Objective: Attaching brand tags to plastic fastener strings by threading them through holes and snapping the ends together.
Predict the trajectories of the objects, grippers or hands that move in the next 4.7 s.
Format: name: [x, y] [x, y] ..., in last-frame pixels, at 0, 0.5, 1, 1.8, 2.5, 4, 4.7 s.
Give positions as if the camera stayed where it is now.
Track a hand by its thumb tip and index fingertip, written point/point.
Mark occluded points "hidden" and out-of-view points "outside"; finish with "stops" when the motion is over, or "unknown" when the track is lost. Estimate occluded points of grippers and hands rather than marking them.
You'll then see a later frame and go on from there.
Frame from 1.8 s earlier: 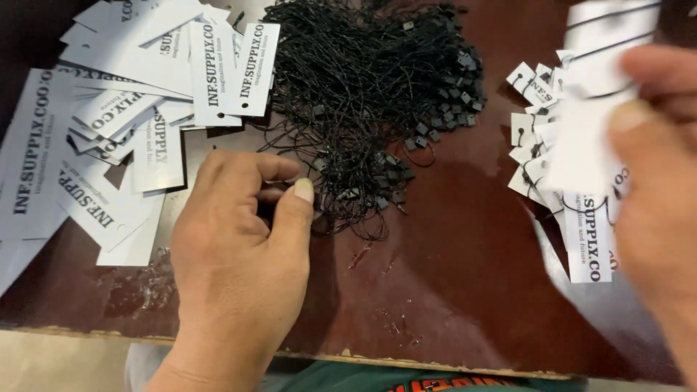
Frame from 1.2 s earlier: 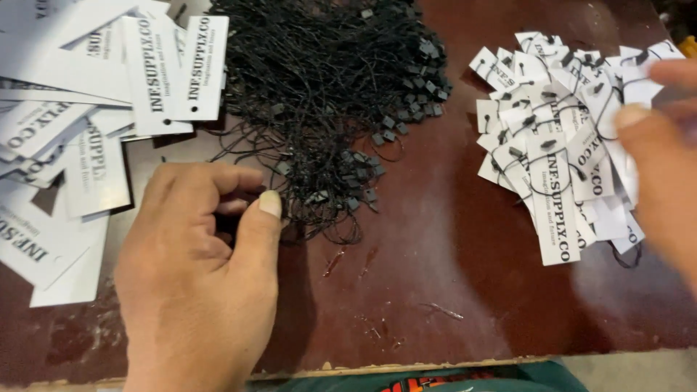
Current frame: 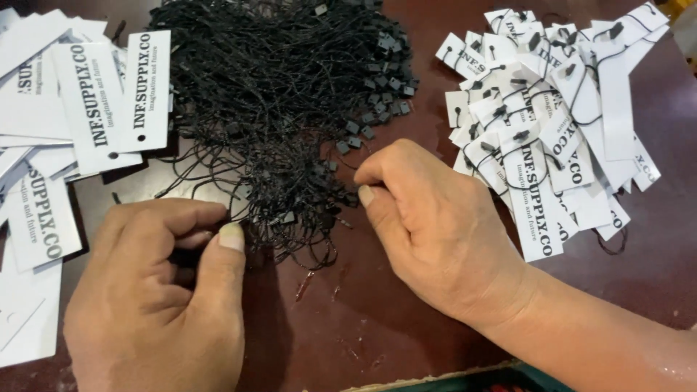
black fastener string: hidden hidden hidden hidden [363, 194] [500, 47] [388, 128]
left hand: [226, 227]/[225, 212] [226, 223]/[224, 210] [226, 222]/[225, 209] [225, 225]/[226, 212] [250, 225]/[244, 211] [365, 160]/[377, 182] [343, 104]/[356, 132]
right hand: [373, 188]/[368, 189] [376, 186]/[373, 196] [382, 183]/[360, 180] [370, 193]/[363, 183] [369, 195]/[366, 188] [542, 25]/outside [396, 147]/[380, 155]

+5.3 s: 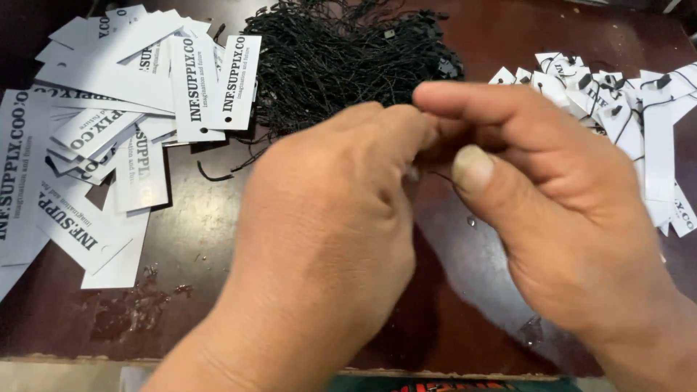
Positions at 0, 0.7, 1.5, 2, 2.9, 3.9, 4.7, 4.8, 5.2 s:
white INF.SUPPLY.CO tag: [237, 83] [237, 83] [235, 78] [216, 71] [212, 64] [405, 195] [409, 250] [412, 269] [418, 236]
black fastener string: [433, 174] [398, 186] [399, 200] [400, 206] [397, 206] [408, 155] [438, 239] [441, 237] [400, 180]
left hand: [397, 164]/[413, 171] [387, 180]/[403, 175] [224, 115]/[172, 106] [217, 107]/[165, 105] [173, 83]/[155, 92] [380, 175]/[373, 138] [392, 193]/[398, 199] [397, 197]/[388, 204] [380, 180]/[358, 192]
right hand: [460, 163]/[434, 98] [394, 205]/[391, 196] [405, 179]/[408, 190] [404, 182]/[407, 195] [402, 184]/[404, 196] [414, 153]/[416, 171] [407, 181]/[407, 191] [410, 189]/[409, 192] [415, 176]/[393, 180]

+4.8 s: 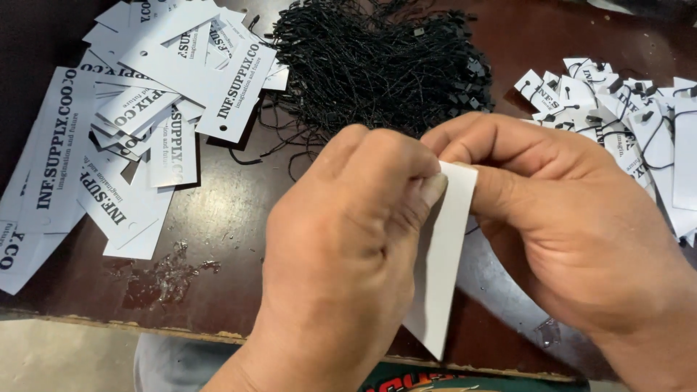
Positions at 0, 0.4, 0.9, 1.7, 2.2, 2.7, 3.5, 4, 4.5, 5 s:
white INF.SUPPLY.CO tag: [442, 256] [447, 227] [481, 206] [487, 211] [468, 206] [476, 192] [455, 203] [462, 205] [459, 201] [486, 206]
black fastener string: [473, 226] [433, 171] [373, 135] [454, 158] [448, 156] [454, 164] [445, 153] [440, 184] [434, 158] [472, 161]
left hand: [432, 184]/[423, 189] [415, 168]/[390, 180] [268, 126]/[270, 140] [438, 173]/[433, 191] [436, 168]/[456, 183] [447, 176]/[456, 195] [423, 168]/[425, 185] [414, 177]/[424, 189] [418, 169]/[434, 160] [426, 183]/[438, 186]
right hand: [444, 177]/[442, 181] [445, 168]/[422, 171] [486, 147]/[477, 164] [472, 154]/[443, 149] [461, 175]/[438, 153] [465, 165]/[446, 158] [457, 173]/[428, 170] [455, 174]/[432, 166] [464, 162]/[442, 187] [469, 181]/[465, 178]

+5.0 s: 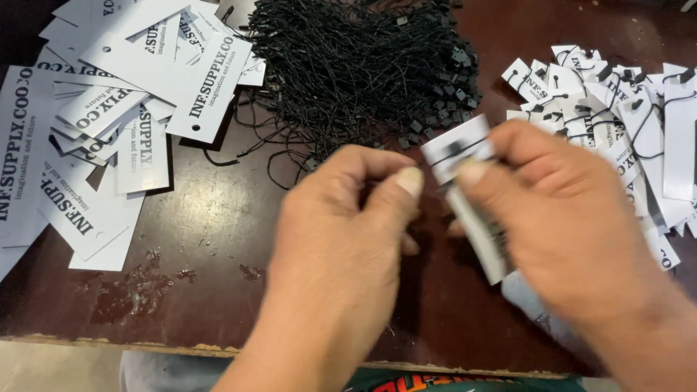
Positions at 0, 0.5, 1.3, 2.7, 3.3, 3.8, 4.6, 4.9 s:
white INF.SUPPLY.CO tag: [473, 200] [539, 170] [648, 121] stops
black fastener string: [457, 155] [527, 130] [641, 90] stops
black fastener string: hidden hidden hidden hidden [465, 111] [472, 88] [417, 156] [425, 165]
left hand: [409, 179]/[422, 182] [289, 157]/[288, 150] [296, 168]/[296, 158] [312, 175]/[305, 158] [370, 128]/[374, 146] [351, 127]/[369, 147] [394, 168]/[411, 167] [426, 156]/[421, 148]
right hand: [455, 175]/[451, 171] [693, 102]/outside [434, 153]/[439, 146] [444, 160]/[426, 141] [498, 81]/[487, 90] [556, 67]/[555, 61] [470, 126]/[466, 46] [454, 117]/[442, 179]

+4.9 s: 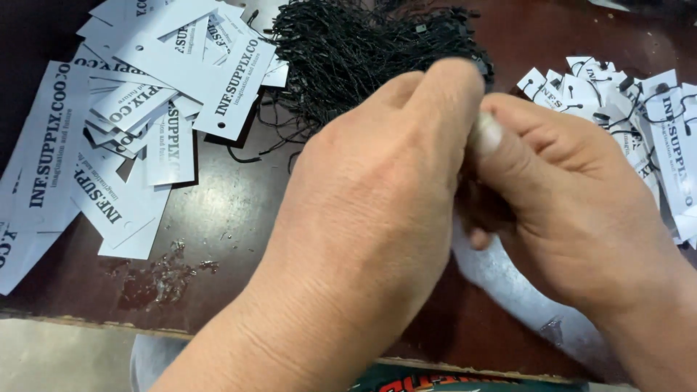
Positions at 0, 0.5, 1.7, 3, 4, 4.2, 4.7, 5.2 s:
white INF.SUPPLY.CO tag: [234, 88] [234, 88] [232, 85] [448, 169] [457, 237] [464, 240] [455, 240] [442, 227]
black fastener string: [445, 166] [458, 181] [444, 188] [460, 206] [442, 174] [447, 170] [483, 232] [477, 239]
left hand: [449, 157]/[445, 149] [437, 170]/[429, 167] [233, 120]/[166, 115] [463, 154]/[437, 99] [439, 182]/[454, 173] [433, 183]/[458, 178] [444, 188]/[447, 185] [417, 174]/[424, 136]
right hand: [478, 120]/[462, 179] [434, 202]/[426, 158] [470, 149]/[462, 159] [466, 131]/[468, 144] [446, 167]/[446, 167] [445, 167]/[454, 170] [456, 175]/[442, 179] [456, 162]/[463, 165]

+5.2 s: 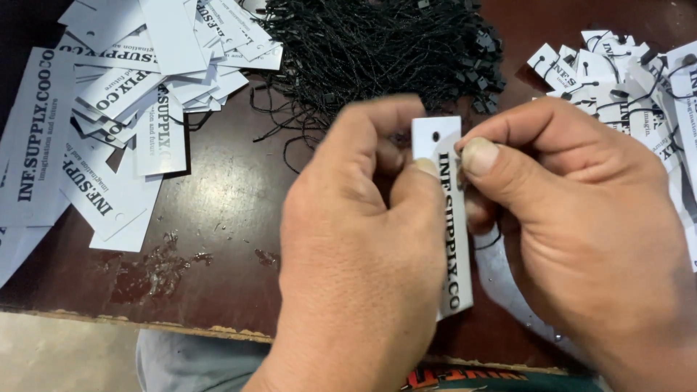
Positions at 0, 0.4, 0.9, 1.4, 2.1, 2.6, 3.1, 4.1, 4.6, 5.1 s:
white INF.SUPPLY.CO tag: [446, 216] [447, 154] [425, 207] [447, 297] [460, 252] [462, 170] [484, 264] [517, 187] [497, 217] [493, 194]
black fastener string: [485, 229] [460, 214] [456, 200] [448, 219] [457, 165] [478, 197] [483, 175] [493, 129] [474, 156] [480, 156]
left hand: [420, 160]/[428, 119] [448, 178]/[444, 188] [467, 205]/[445, 207] [454, 162]/[449, 216] [452, 183]/[440, 137] [449, 186]/[466, 172] [474, 183]/[479, 168] [344, 84]/[342, 99] [458, 167]/[431, 189] [462, 168]/[447, 180]
right hand: [462, 147]/[470, 149] [474, 178]/[454, 192] [466, 195]/[466, 215] [457, 186]/[468, 168] [465, 162]/[470, 163] [483, 149]/[488, 173] [488, 163]/[484, 165] [515, 118]/[501, 118] [499, 132]/[473, 141] [498, 135]/[471, 139]

